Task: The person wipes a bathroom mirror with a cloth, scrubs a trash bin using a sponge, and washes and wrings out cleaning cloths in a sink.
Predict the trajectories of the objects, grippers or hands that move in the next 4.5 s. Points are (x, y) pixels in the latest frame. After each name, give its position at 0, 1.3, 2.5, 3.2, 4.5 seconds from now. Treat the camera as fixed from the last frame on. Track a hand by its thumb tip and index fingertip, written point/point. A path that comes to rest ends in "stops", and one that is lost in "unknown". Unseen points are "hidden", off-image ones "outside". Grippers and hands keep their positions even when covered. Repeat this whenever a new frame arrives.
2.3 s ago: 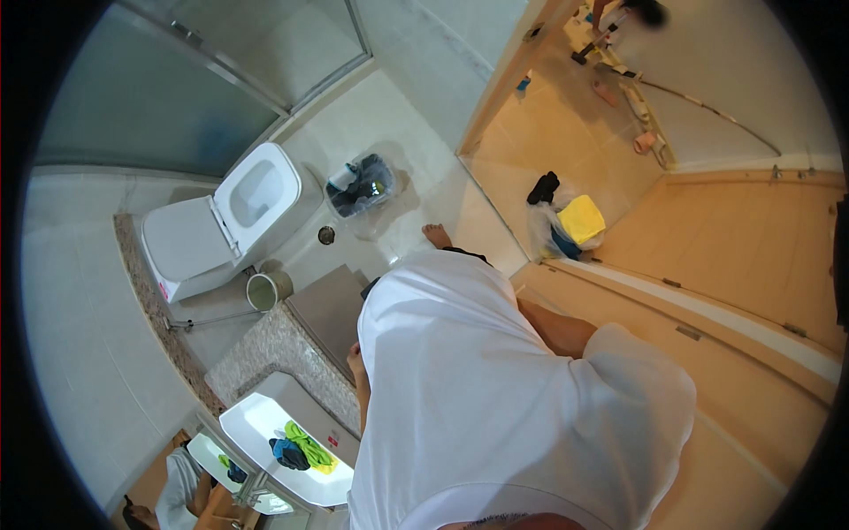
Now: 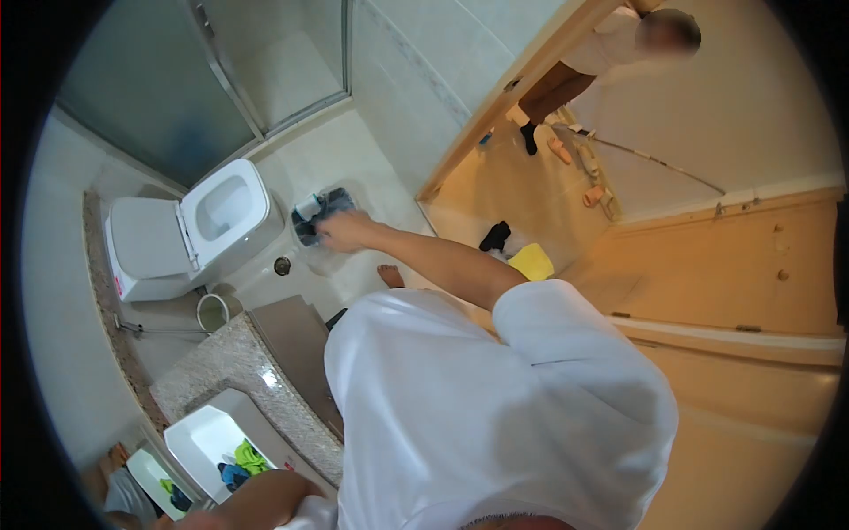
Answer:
left hand: outside/(147, 528) (322, 347)/(324, 347) (320, 361)/(323, 365) (321, 363)/(325, 369) (274, 329)/(275, 329)
right hand: (328, 238)/(325, 233) (453, 281)/(460, 285) (449, 287)/(456, 292) (445, 279)/(452, 288) (435, 269)/(439, 270)

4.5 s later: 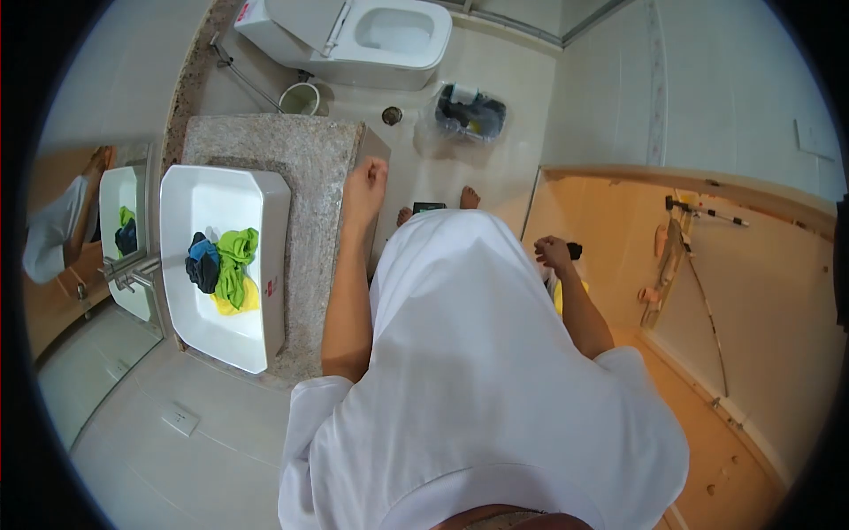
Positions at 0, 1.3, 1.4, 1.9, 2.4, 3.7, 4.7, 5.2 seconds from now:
yellow sponge: (475, 127) hidden hidden hidden hidden (470, 134) (474, 133) (491, 117)
left hand: (384, 165)/(383, 165) (408, 188)/(406, 188) (409, 201)/(408, 201) (410, 196)/(409, 195) (410, 201)/(405, 198) (411, 199)/(409, 199) (393, 141)/(389, 148) (357, 122)/(353, 120)
right hand: (536, 239)/(536, 242) (470, 132)/(467, 131) (470, 134)/(467, 132) (452, 122)/(459, 121) (458, 124)/(464, 125) (464, 126)/(465, 116) (463, 121)/(469, 124) (475, 110)/(475, 107)

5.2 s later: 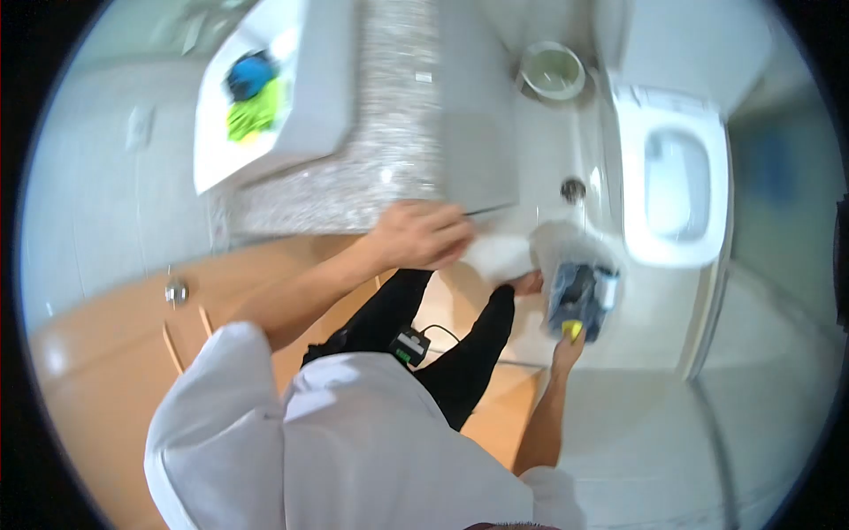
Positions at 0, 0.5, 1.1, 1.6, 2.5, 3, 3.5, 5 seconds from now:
yellow sponge: (572, 330) (569, 351) (388, 286) (414, 310) (549, 295) (549, 295) hidden hidden
dark grey cloth: (247, 73) (247, 73) (183, 96) (203, 124) stops
blue cloth: (253, 79) (253, 79) (253, 79) (253, 79) (253, 79) (253, 79) (253, 79) (230, 76)
left hand: (459, 233)/(455, 230) (310, 267)/(305, 250) (163, 96)/(160, 88) (240, 91)/(234, 68) (135, 108)/(138, 102) (161, 45)/(166, 50) (141, 48)/(150, 50) (230, 82)/(228, 65)
right hand: (569, 323)/(574, 319) (515, 357)/(532, 357) (255, 259)/(275, 234) (282, 312)/(290, 311) (535, 346)/(530, 347) (489, 324)/(489, 327) (211, 102)/(226, 98) (197, 72)/(204, 58)

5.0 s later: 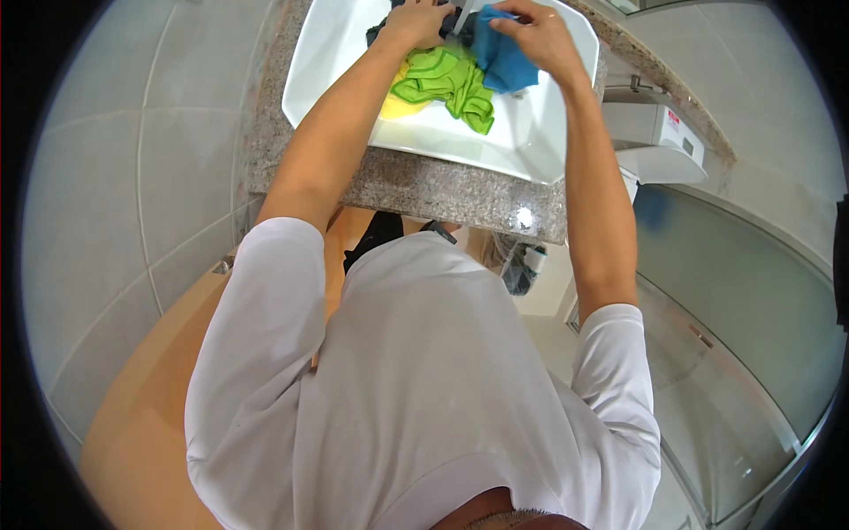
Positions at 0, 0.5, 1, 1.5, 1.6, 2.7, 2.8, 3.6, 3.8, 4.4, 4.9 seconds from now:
dark grey cloth: (379, 33) (379, 33) (379, 33) (379, 33) (379, 33) (412, 17) (426, 21) (521, 57) (523, 44) (494, 46) (568, 60)
dark grey cloth: (458, 26) (458, 26) (458, 26) (458, 26) (492, 27) (465, 35) (451, 31) (540, 59) (556, 40) (495, 28) (452, 23)
blue cloth: (503, 53) (488, 57) (502, 44) (490, 63) (487, 75) stops
green cloth: (448, 83) (448, 83) (448, 83) (448, 83) (448, 83) (448, 83) (448, 83) (448, 83) (448, 83) (448, 83) (467, 95)
left hand: (445, 26)/(448, 2) (460, 33)/(463, 16) (515, 36)/(512, 37) (461, 3)/outside (495, 2)/outside (408, 12)/(395, 8) outside (529, 40)/(518, 42) (548, 47)/(509, 34) (493, 20)/(475, 18) (460, 58)/(460, 38)
right hand: (504, 23)/(506, 10) (477, 2)/(472, 0) (501, 30)/(489, 29) (501, 22)/(506, 16) (490, 15)/(476, 20) (461, 20)/(462, 10) (443, 27)/(446, 7) (539, 38)/(526, 35) (541, 33)/(529, 36) (522, 18)/(520, 32) (582, 23)/(586, 24)

